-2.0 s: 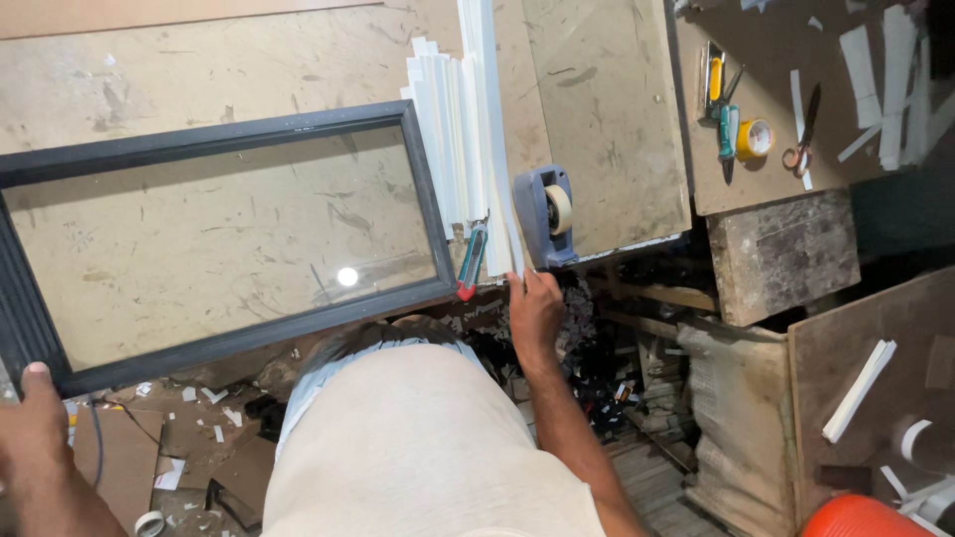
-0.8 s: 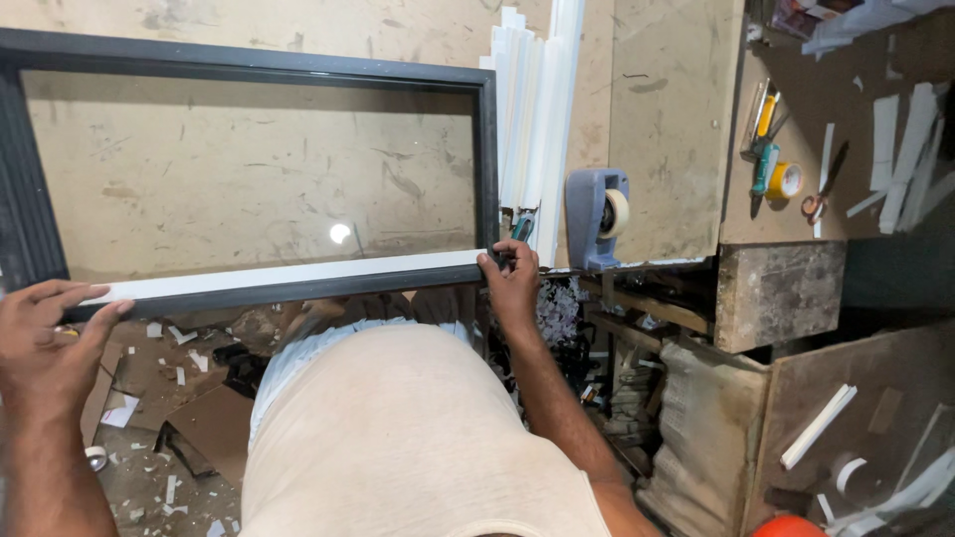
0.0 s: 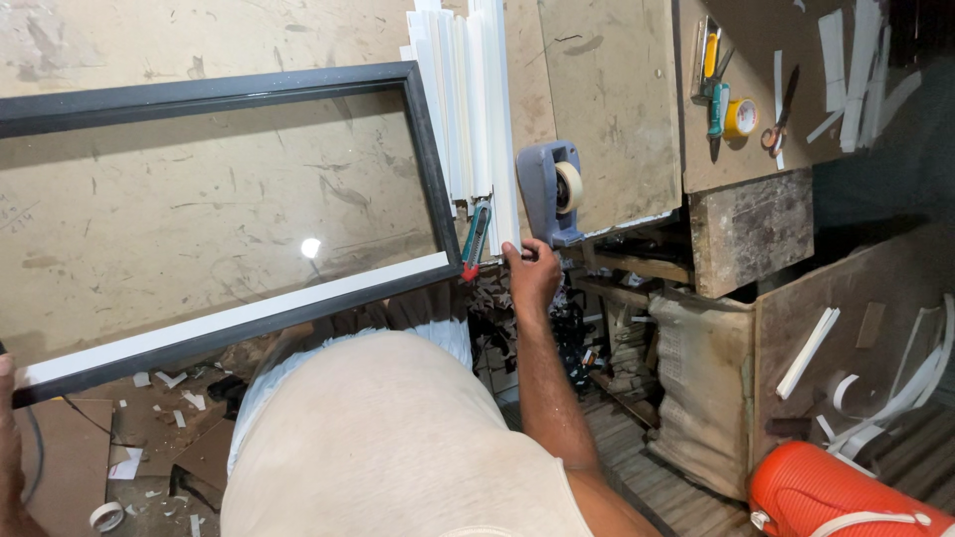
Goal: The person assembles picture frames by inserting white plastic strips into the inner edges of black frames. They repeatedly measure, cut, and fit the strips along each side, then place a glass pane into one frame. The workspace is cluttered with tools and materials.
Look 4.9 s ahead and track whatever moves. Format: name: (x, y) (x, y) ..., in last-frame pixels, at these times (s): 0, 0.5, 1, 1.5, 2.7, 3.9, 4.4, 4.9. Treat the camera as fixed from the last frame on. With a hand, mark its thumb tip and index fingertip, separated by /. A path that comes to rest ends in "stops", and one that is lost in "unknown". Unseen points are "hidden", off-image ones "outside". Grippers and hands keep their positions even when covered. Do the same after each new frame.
long white plastic strip: (503, 119) (514, 120) (501, 111) (499, 88) (127, 131) (150, 117) stops
short white plastic strip: hidden hidden hidden hidden hidden (452, 89) (447, 95) (479, 112)
long white plastic strip: hidden (509, 113) (505, 94) (498, 80) (489, 93) stops
left hand: (7, 367)/(23, 374) (21, 368)/(21, 365) (265, 301)/(249, 279) (365, 305)/(357, 266) outside unknown
right hand: (507, 246)/(522, 248) (531, 254)/(535, 258) (504, 261)/(520, 269) (521, 248)/(526, 248) (393, 90)/(414, 84) (453, 152)/(462, 148) (449, 151)/(457, 156) (471, 152)/(473, 155)

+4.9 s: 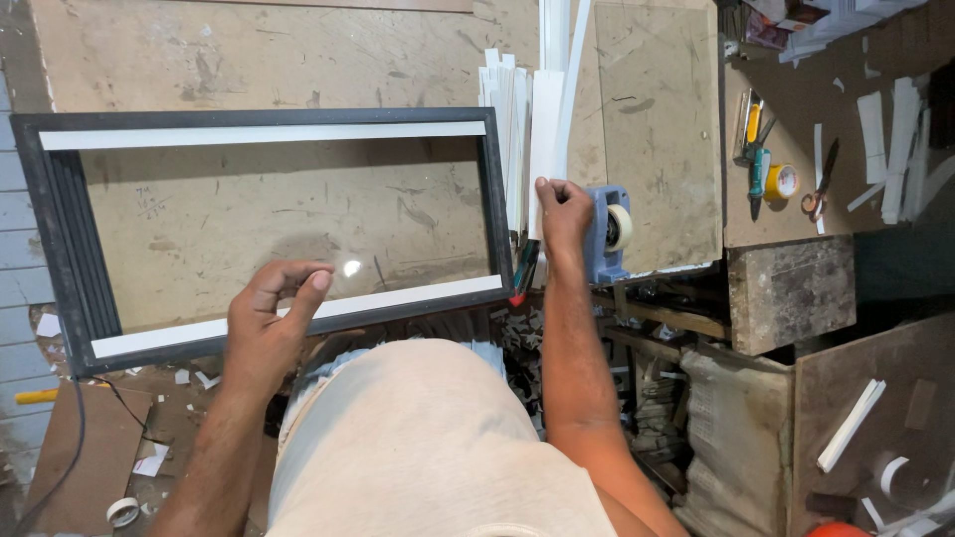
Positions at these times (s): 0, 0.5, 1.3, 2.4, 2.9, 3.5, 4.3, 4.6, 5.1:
short white plastic strip: (552, 149) (492, 190) (490, 195) (502, 194) (496, 194) (494, 195) (493, 192) (495, 196) (510, 200)
short white plastic strip: (542, 149) (420, 190) (323, 186) stops
small piece of tape: hidden hidden hidden hidden (628, 276) (511, 282) (498, 272) hidden hidden
left hand: (324, 283)/(328, 276) (437, 226)/(435, 219) (470, 244)/(470, 203) (492, 240)/(491, 207) (486, 257)/(489, 205) (476, 276)/(486, 208) (477, 276)/(485, 206) (478, 274)/(488, 205) (503, 260)/(501, 206)
right hand: (541, 182)/(542, 185) (479, 232)/(477, 235) (495, 234)/(511, 224) (632, 275)/(623, 281) (625, 276)/(631, 275) (519, 288)/(518, 278) (493, 277)/(514, 268) (510, 301)/(537, 284) (623, 260)/(620, 264)

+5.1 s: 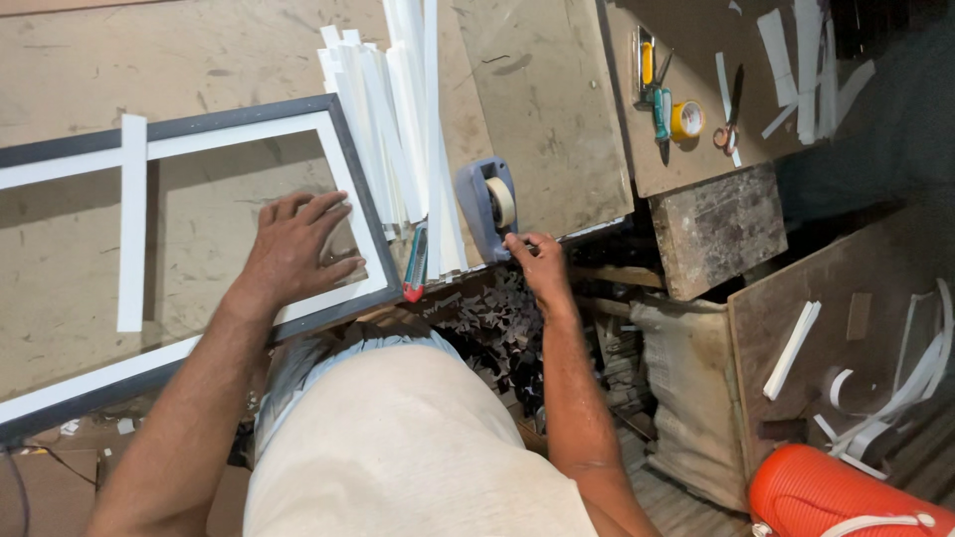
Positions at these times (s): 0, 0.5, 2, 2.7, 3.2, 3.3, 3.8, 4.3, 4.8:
short white plastic strip: (351, 201) (357, 201) (329, 198) (337, 196) (344, 201) stops
small piece of tape: hidden (517, 257) (330, 165) (298, 115) (300, 113) hidden hidden hidden hidden
left hand: (358, 268)/(345, 209) (373, 242)/(350, 214) (331, 184)/(311, 162) (320, 157)/(275, 123) (322, 158)/(291, 120) (320, 157)/(299, 118) (321, 157)/(300, 103) (319, 147)/(280, 90) (144, 263)/(110, 251)
right hand: (507, 240)/(510, 244) (514, 259)/(513, 260) (342, 161)/(341, 163) (301, 108)/(303, 105) (306, 118)/(332, 26) (334, 110)/(373, 40) (506, 234)/(513, 235) (521, 251)/(513, 255) (512, 258)/(512, 259)

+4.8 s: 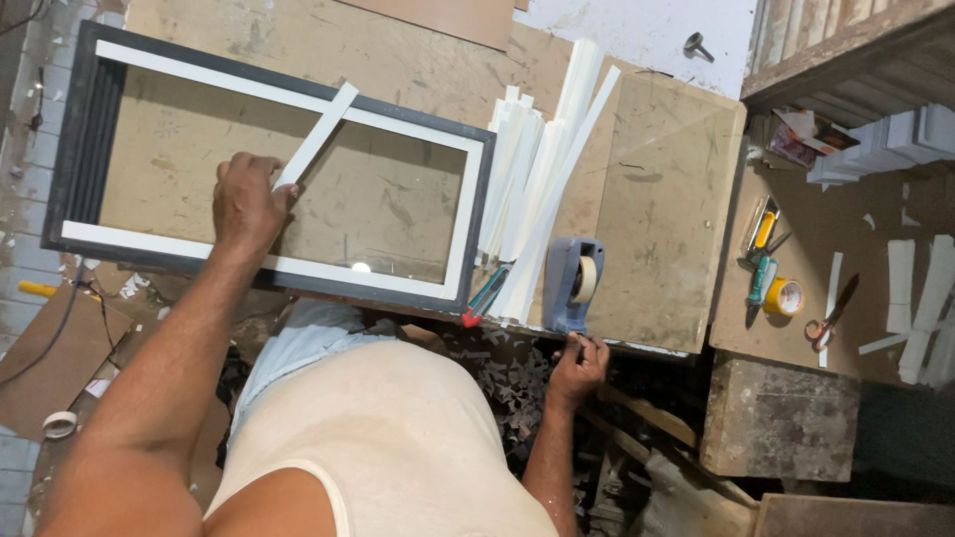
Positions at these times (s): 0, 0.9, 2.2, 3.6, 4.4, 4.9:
short white plastic strip: (306, 152) (146, 123) (79, 125) (81, 127) (79, 213) (82, 177)
small piece of tape: (575, 336) (129, 166) (147, 178) (54, 223) hidden hidden
left hand: (297, 191)/(281, 171) (110, 169)/(117, 152) (54, 190)/(63, 147) (48, 212)/(64, 149) (84, 221)/(79, 216) unknown
right hand: (572, 335)/(571, 337) (116, 171)/(173, 146) (136, 175)/(155, 177) (32, 247)/(76, 225) (577, 316)/(579, 317) (574, 336)/(569, 335)

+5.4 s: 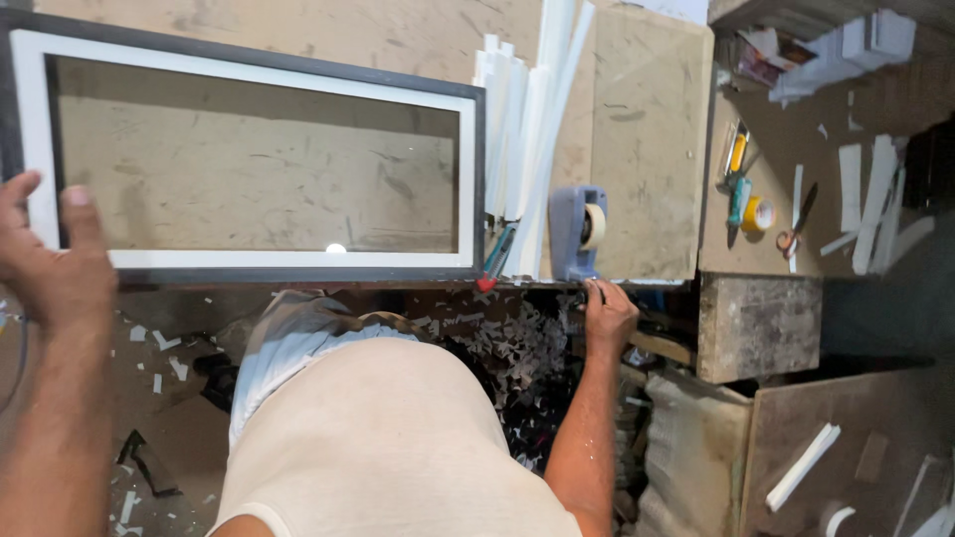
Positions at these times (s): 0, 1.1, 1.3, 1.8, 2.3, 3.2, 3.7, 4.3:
black picture frame: (254, 157) (254, 157) (254, 157) (254, 157) (254, 157) (254, 157) (254, 157) (273, 189)
short white plastic strip: (37, 142) outside outside (6, 119) (8, 119) (28, 126) (35, 137) (7, 138)
small piece of tape: (591, 282) (26, 30) (19, 28) (10, 18) (2, 20) (14, 29) hidden hidden
left hand: (82, 201)/(41, 184) (5, 38)/(24, 46) (6, 38)/(18, 38) (119, 110)/(38, 51) (123, 104)/(47, 52) (122, 112)/(39, 51) (80, 130)/outside outside
right hand: (589, 284)/(592, 285) (29, 53)/(55, 20) (33, 29)/(45, 37) (6, 3)/(19, 0) (2, 13)/(17, 0) (1, 34)/outside (332, 156)/(371, 123) (481, 252)/(490, 228)

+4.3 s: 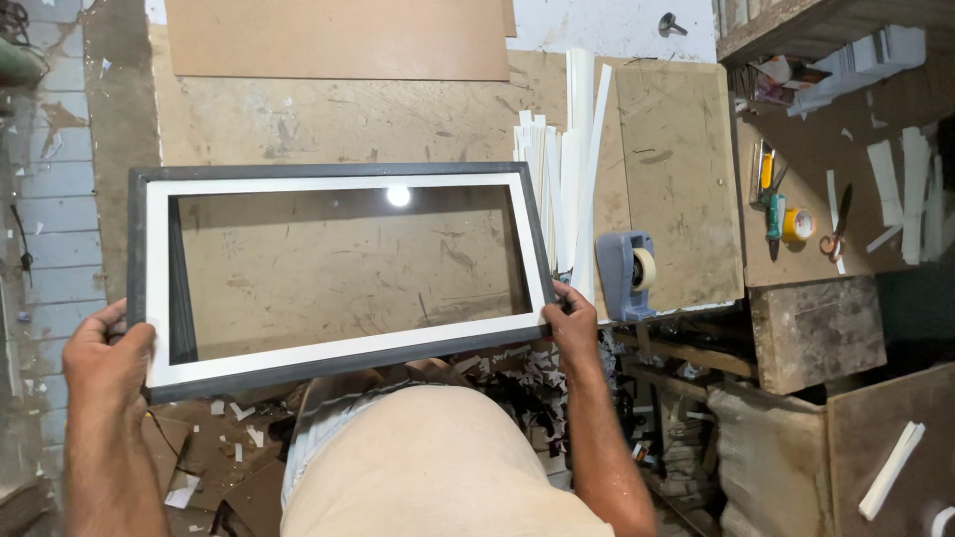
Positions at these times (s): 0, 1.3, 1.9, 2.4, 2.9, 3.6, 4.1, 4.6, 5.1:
black picture frame: (346, 273) (313, 78) stops
long white plastic strip: (355, 346) (314, 135) stops
long white plastic strip: (336, 183) outside hidden hidden hidden hidden hidden hidden hidden
short white plastic strip: (528, 248) (486, 88) stops
short white plastic strip: (158, 280) (143, 106) stops
clear glass pane: (671, 179) (671, 179) (667, 198) (655, 189) (665, 189) (527, 269) (348, 262) (343, 263) (338, 265)
left hand: (151, 327)/(133, 304) (49, 253)/(50, 267) unknown
right hand: (545, 310)/(547, 285) (684, 318)/(702, 326) (682, 307)/(679, 311) (698, 328)/(687, 328) (753, 323)/(745, 323) (812, 336)/(799, 328) (537, 281)/(543, 263) (527, 281)/(530, 264) (528, 288)/(543, 261)

